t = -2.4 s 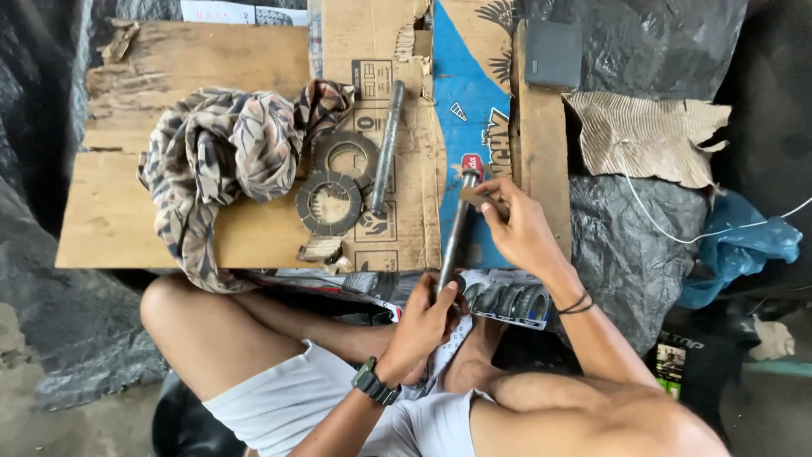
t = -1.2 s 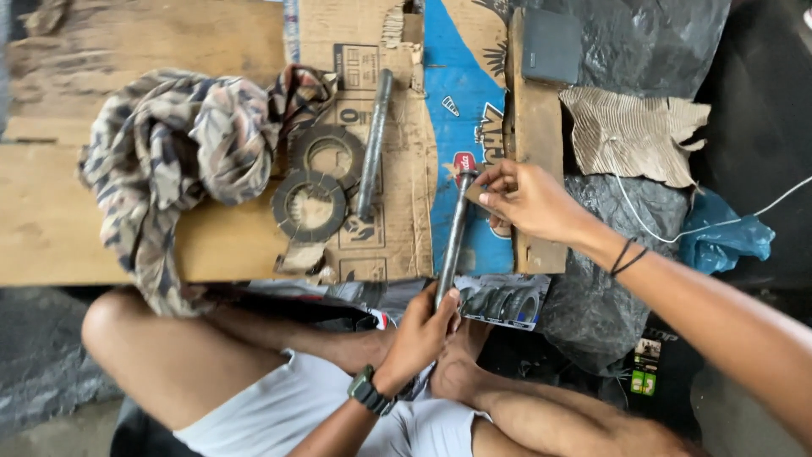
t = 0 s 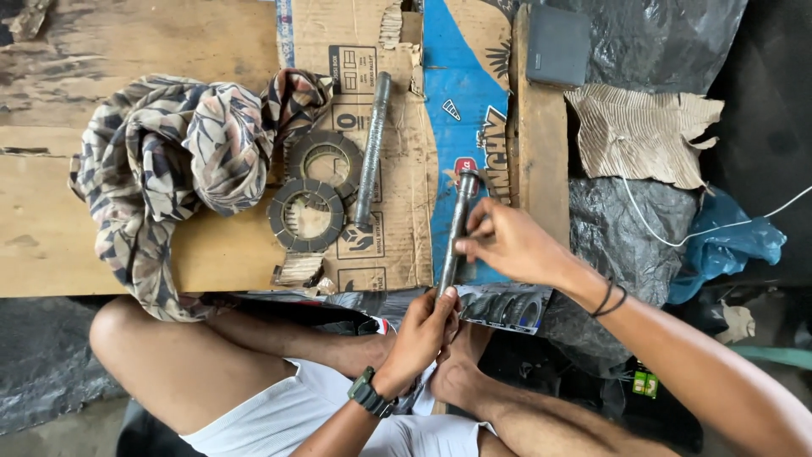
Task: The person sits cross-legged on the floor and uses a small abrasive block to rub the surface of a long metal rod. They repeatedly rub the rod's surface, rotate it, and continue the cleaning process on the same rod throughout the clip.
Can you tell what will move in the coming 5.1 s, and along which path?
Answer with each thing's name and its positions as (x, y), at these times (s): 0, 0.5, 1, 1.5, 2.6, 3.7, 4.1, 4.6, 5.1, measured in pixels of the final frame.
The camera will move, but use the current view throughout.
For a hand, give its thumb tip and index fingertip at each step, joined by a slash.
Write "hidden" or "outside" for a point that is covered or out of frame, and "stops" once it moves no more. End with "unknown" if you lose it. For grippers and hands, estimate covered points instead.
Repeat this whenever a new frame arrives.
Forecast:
small dark abrasive block: (475, 239) (475, 223) (485, 214) (475, 237) (481, 232) (483, 210) (479, 202) (476, 201) (469, 205)
left hand: (453, 287)/(457, 311) (456, 291)/(456, 315) (450, 290)/(460, 313) (451, 289)/(461, 312) (453, 288)/(459, 315) (446, 284)/(452, 312) (449, 291)/(444, 319) (437, 287)/(428, 323) (429, 286)/(426, 325)
right hand: (459, 248)/(465, 235) (460, 223)/(465, 223) (468, 221)/(481, 217) (455, 246)/(468, 241) (462, 242)/(477, 238) (470, 219)/(467, 209) (480, 219)/(465, 197) (480, 212)/(453, 198) (482, 219)/(443, 219)

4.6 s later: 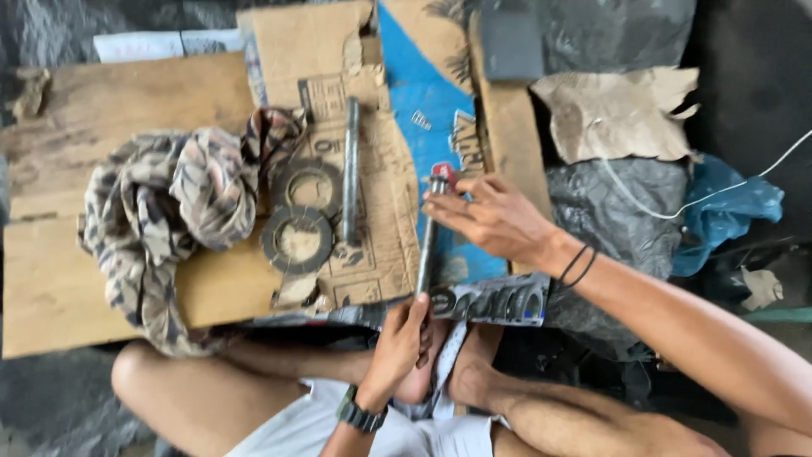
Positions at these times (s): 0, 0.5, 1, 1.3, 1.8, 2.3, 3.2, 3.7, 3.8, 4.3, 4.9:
small dark abrasive block: (449, 203) (446, 207) (449, 196) (445, 225) (450, 198) (446, 205) (447, 202) (444, 216) (435, 252) (437, 251) (442, 241)
left hand: (425, 291)/(421, 327) (417, 291)/(420, 329) (421, 292)/(418, 329) (419, 292)/(415, 329) (416, 290)/(420, 326) (410, 290)/(418, 327) (404, 287)/(412, 330) (402, 288)/(413, 330) (402, 287)/(413, 328) (410, 291)/(421, 328) (417, 292)/(423, 327)
right hand: (455, 213)/(426, 203) (462, 219)/(421, 224) (472, 206)/(428, 211) (467, 243)/(416, 239) (481, 205)/(427, 212) (472, 220)/(421, 224) (476, 211)/(421, 218) (472, 231)/(419, 238) (446, 269)/(413, 271) (447, 267)/(413, 272) (457, 258)/(414, 256)

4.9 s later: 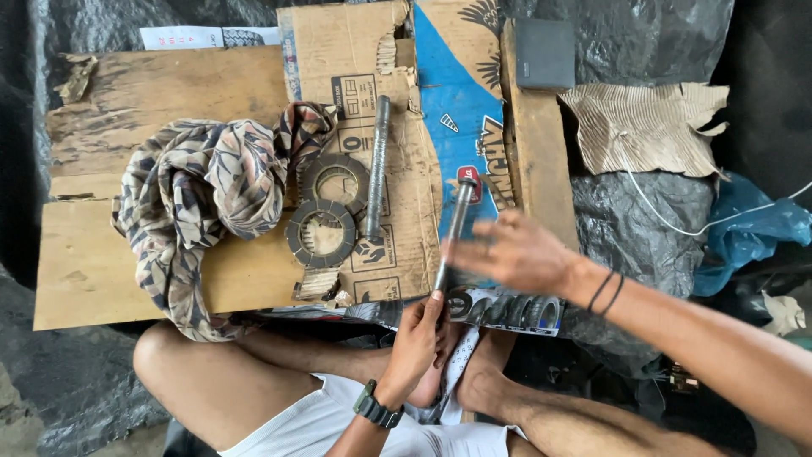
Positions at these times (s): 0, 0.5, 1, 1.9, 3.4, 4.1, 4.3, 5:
long metal rod with flanged head: (450, 248) (453, 249) (457, 251) stops
small dark abrasive block: (467, 242) (472, 234) (477, 228) (478, 245) (487, 246) (498, 224) (485, 244) (493, 222)
right hand: (480, 261)/(439, 255) (500, 249)/(446, 251) (506, 239)/(454, 244) (494, 265)/(453, 259) (508, 255)/(458, 259) (514, 236)/(466, 232) (494, 257)/(454, 252) (517, 236)/(465, 230)

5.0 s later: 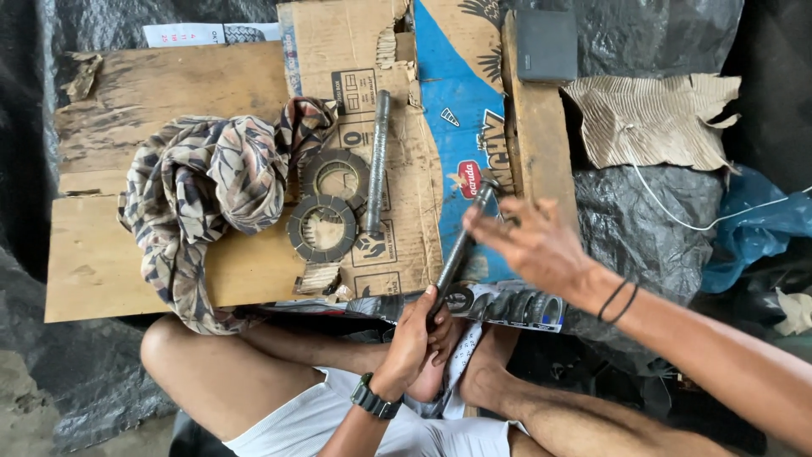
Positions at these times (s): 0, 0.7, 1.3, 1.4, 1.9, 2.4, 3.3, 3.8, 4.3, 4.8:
small dark abrasive block: (492, 216) (495, 217) (490, 209) (493, 203) (481, 241) (523, 205) (500, 204) (506, 203) (520, 209) (473, 223)
left hand: (433, 285)/(435, 325) (442, 295)/(432, 324) (479, 288)/(463, 267) (482, 287)/(463, 266) (452, 307)/(421, 291) (445, 299)/(444, 326) (443, 290)/(441, 332) (435, 290)/(433, 334) (433, 294)/(432, 338) (444, 298)/(454, 328)
right hand: (516, 230)/(463, 224) (505, 232)/(463, 225) (505, 224)/(466, 216) (505, 215)/(472, 209) (495, 266)/(452, 248) (523, 215)/(523, 202) (503, 213)/(496, 208) (510, 189)/(519, 232) (523, 177)/(527, 235) (469, 227)/(467, 233)

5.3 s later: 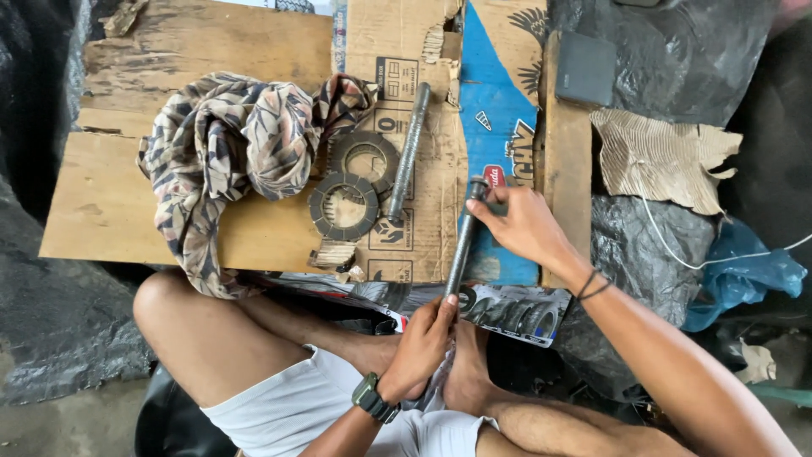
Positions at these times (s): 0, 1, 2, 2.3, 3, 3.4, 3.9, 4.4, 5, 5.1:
small dark abrasive block: (491, 207) (483, 247) (504, 220) (491, 235) (483, 244) (485, 235) (500, 220) (485, 241) (500, 216) (500, 217)
left hand: (453, 295)/(451, 326) (444, 298)/(441, 326) (443, 296)/(438, 332) stops
right hand: (468, 206)/(485, 224) (460, 248)/(470, 271) (477, 218)/(498, 226) (467, 237)/(479, 247) (461, 251)/(481, 256) (459, 237)/(474, 250) (475, 213)/(487, 249) (462, 242)/(477, 277) (479, 212)/(484, 244) (477, 213)/(485, 250)

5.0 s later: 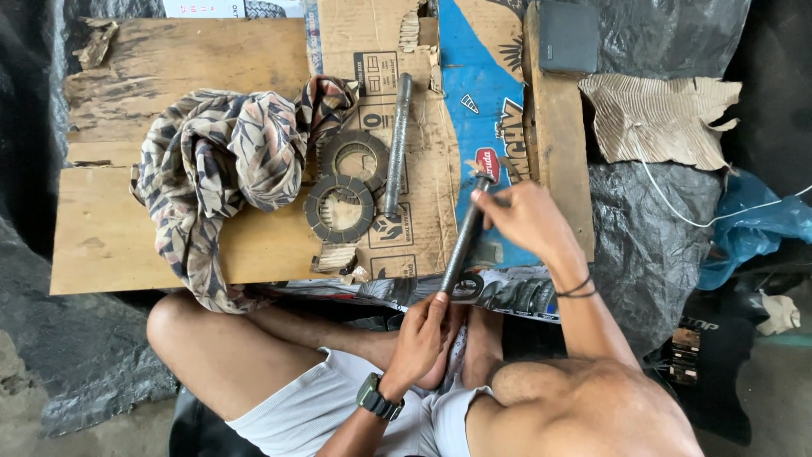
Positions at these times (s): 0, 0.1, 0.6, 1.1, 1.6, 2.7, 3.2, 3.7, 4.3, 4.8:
long metal rod with flanged head: (463, 241) (464, 241) (466, 243) (465, 241) (466, 242) (468, 250) (475, 246) (452, 232) (442, 234) (451, 239)
small dark abrasive block: (496, 201) (496, 202) (487, 231) (488, 229) (500, 204) (490, 231) (509, 207) (512, 205) (502, 198) (485, 210)
left hand: (442, 291)/(443, 323) (443, 291)/(443, 325) (451, 293)/(452, 320) (449, 292)/(450, 320) (449, 293)/(450, 321) (456, 293)/(453, 319) (455, 289)/(453, 320) (438, 285)/(448, 304) (438, 289)/(443, 305) (441, 293)/(442, 313)
right hand: (475, 198)/(483, 230) (472, 200)/(485, 236) (463, 235)/(483, 264) (465, 232)/(484, 263) (477, 204)/(488, 237) (467, 236)/(486, 265) (486, 208)/(496, 237) (490, 205)/(499, 235) (493, 203)/(493, 187) (484, 220)/(479, 210)

